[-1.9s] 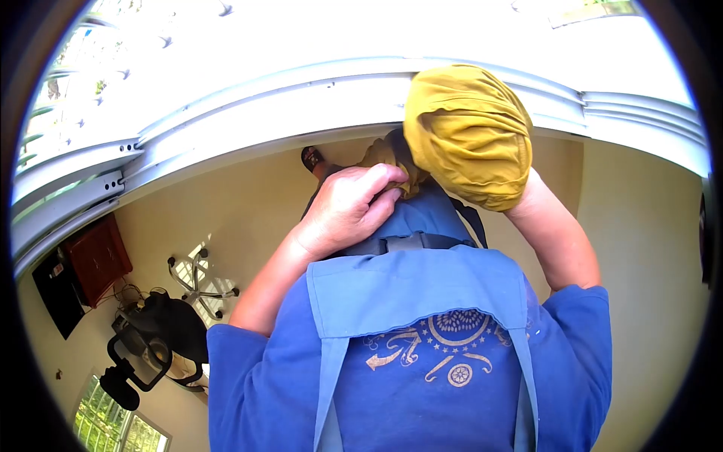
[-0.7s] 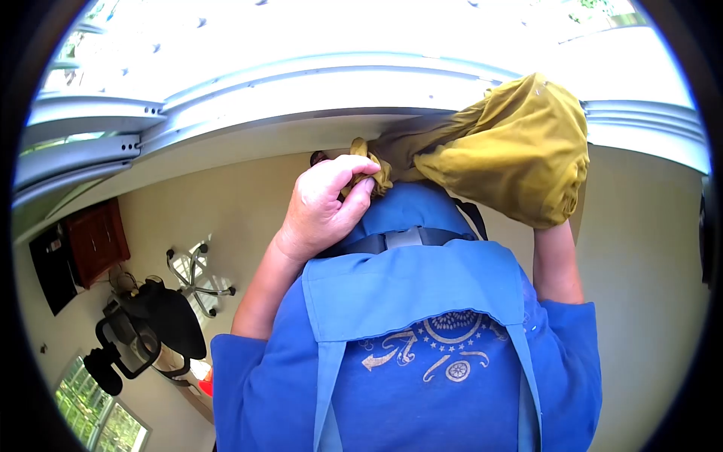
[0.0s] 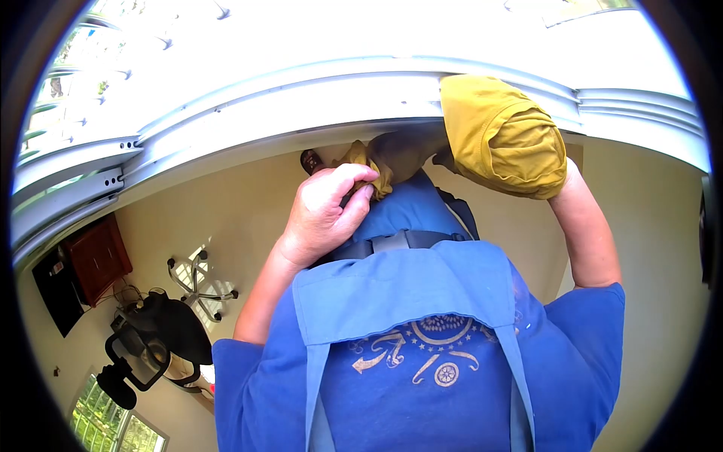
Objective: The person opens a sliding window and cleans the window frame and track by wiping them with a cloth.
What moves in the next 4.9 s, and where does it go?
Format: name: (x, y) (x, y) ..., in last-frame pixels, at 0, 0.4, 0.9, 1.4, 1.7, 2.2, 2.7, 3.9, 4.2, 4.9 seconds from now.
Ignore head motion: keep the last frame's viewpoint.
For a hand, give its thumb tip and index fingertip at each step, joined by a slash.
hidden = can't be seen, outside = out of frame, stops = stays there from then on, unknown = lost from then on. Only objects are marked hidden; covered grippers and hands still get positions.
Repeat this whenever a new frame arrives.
mustard yellow cloth: (488, 138) (409, 130) (242, 145) (309, 127) (459, 145) (507, 139) (470, 136) (448, 141) (444, 152) (310, 162)
left hand: (367, 191)/(372, 176) (352, 192)/(355, 180) (273, 193)/(270, 179) (285, 200)/(281, 190) (347, 202)/(354, 189) (412, 217)/(421, 206) (352, 195)/(360, 182) (299, 206)/(300, 193) (306, 204)/(313, 192) (272, 203)/(266, 191)
right hand: (465, 148)/(454, 97) (392, 153)/(358, 112) (226, 181)/(202, 158) (279, 160)/(252, 102) (453, 120)/(440, 78) (490, 136)/(471, 97) (447, 146)/(432, 111) (436, 138)/(433, 91) (419, 153)/(407, 104) (262, 207)/(244, 180)

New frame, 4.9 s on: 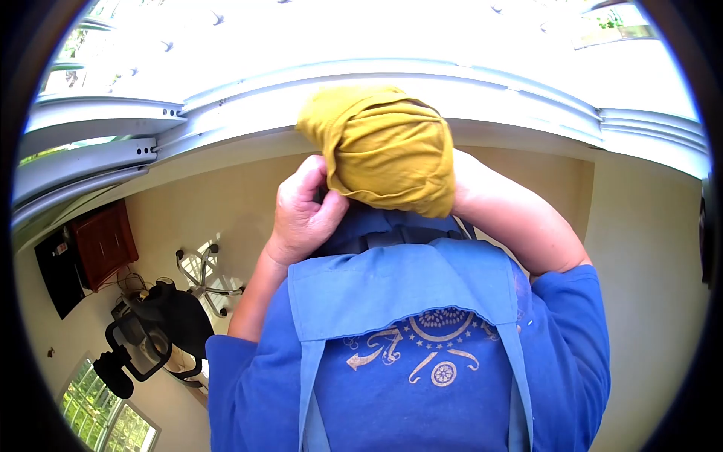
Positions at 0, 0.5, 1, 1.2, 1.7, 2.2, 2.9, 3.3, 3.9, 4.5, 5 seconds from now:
mustard yellow cloth: (384, 149) (406, 162) (523, 195) (542, 198) (565, 220) (565, 219) (486, 180) (466, 181) (504, 143) (446, 138) (460, 104)
left hand: (333, 186)/(330, 173) (353, 237)/(359, 178) (347, 174)/(358, 134) (380, 128)/(394, 83) (597, 170)/(615, 153) (567, 157)/(580, 137) (251, 138)/(262, 108) (212, 144)/(212, 119) (450, 109)/(451, 95) (259, 111)/(241, 88) (380, 115)/(385, 67)
right hand: (338, 185)/(320, 156) (386, 162)/(364, 105) (526, 186)/(540, 142) (519, 196)/(540, 158) (533, 207)/(543, 200) (544, 194)/(556, 197) (468, 183)/(479, 173) (464, 178)/(470, 167) (509, 118)/(501, 114) (441, 116)/(446, 101) (483, 68)/(428, 44)

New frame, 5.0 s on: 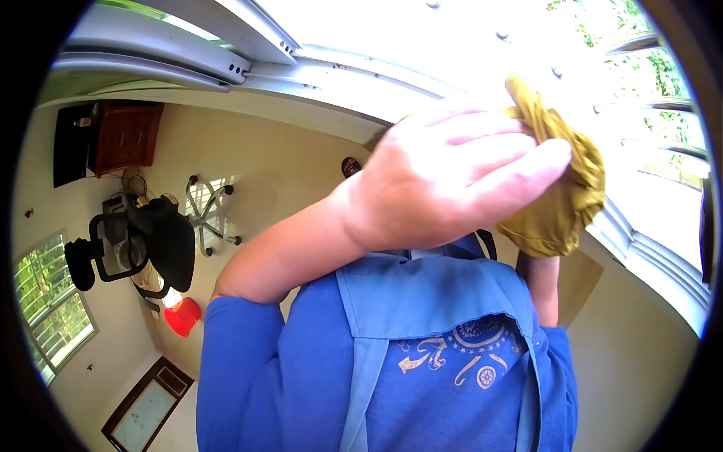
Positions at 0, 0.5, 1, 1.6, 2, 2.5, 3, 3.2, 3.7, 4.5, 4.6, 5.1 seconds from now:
mustard yellow cloth: (556, 192) hidden hidden hidden hidden hidden (539, 185) hidden hidden hidden hidden hidden
left hand: (509, 175)/(538, 147) (301, 101)/(296, 88) (300, 98)/(300, 89) (298, 101)/(303, 91) (303, 103)/(309, 93) (334, 28)/(311, 20) (348, 23)/(328, 17) (317, 59)/(311, 52) (308, 108)/(314, 90) (360, 21)/(338, 25) (375, 8)/(347, 14) (326, 82)/(320, 68)

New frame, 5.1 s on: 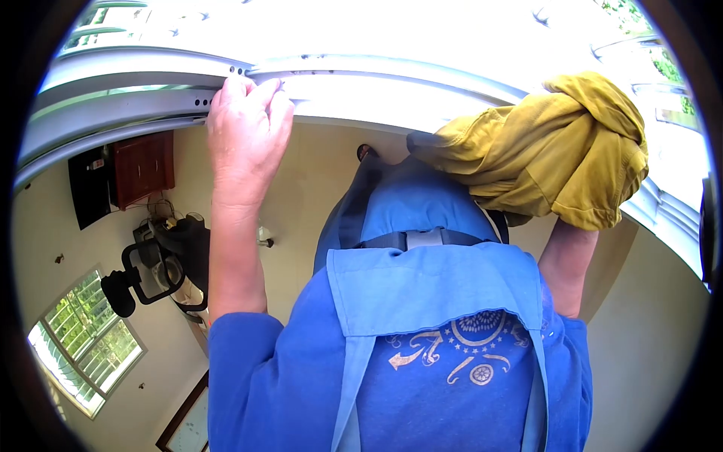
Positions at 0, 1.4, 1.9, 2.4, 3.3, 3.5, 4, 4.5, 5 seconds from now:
left hand: (282, 94)/(275, 80) (309, 92)/(321, 73) outside (360, 102)/(354, 77) (312, 103)/(291, 83) (318, 99)/(296, 79) (326, 97)/(304, 72) (321, 66)/(301, 48) (284, 63)/(307, 43)

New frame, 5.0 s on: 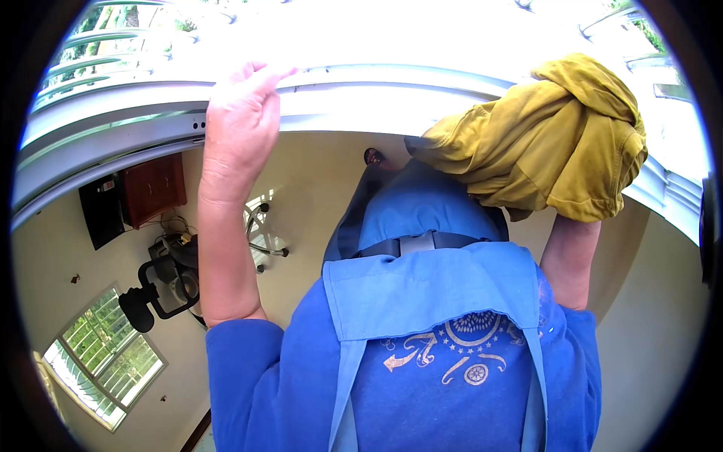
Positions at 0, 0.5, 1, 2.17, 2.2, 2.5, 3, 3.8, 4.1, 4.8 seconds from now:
mustard yellow cloth: (547, 138) (548, 141) (548, 143) (560, 140) (560, 138) (568, 145) (606, 220) (635, 215) (534, 168) (582, 269)
left hand: (270, 83)/(289, 61) (281, 94)/(313, 72) (263, 104)/(271, 79) (281, 36)/(272, 28) (283, 25)/(271, 20) (296, 10)/(277, 25) (384, 65)/(382, 49) (389, 66)/(393, 55) (392, 67)/(394, 55) (615, 139)/(608, 139)
right hand: (613, 115)/(587, 82) (607, 114)/(584, 83) (602, 116)/(581, 86) (615, 128)/(586, 84) (615, 130)/(588, 85) (605, 134)/(588, 87) (611, 196)/(627, 157) (616, 183)/(625, 170) (492, 167)/(498, 147) (554, 255)/(559, 236)

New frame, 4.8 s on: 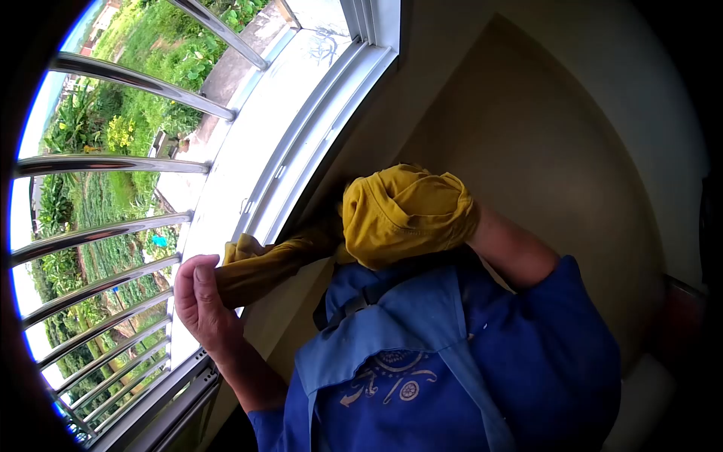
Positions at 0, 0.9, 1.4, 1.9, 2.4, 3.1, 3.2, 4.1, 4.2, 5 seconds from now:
mustard yellow cloth: (378, 224) (291, 282) (339, 176) (383, 172) (343, 228) (414, 157) (417, 157) (388, 203) (392, 182) (270, 268)
left hand: (186, 276)/(197, 265) (133, 370)/(155, 357) (339, 77)/(335, 63) (372, 94)/(366, 90) (260, 278)/(255, 273) (391, 81)/(375, 66) (374, 102)/(361, 85) (367, 146)/(340, 109) (375, 123)/(352, 97) (223, 335)/(217, 331)
right hand: (387, 228)/(370, 218) (405, 205)/(386, 196) (353, 204)/(339, 183) (378, 186)/(366, 160) (348, 234)/(329, 220) (384, 162)/(382, 148) (387, 163)/(388, 151) (357, 222)/(341, 202) (365, 205)/(353, 183) (286, 234)/(283, 217)

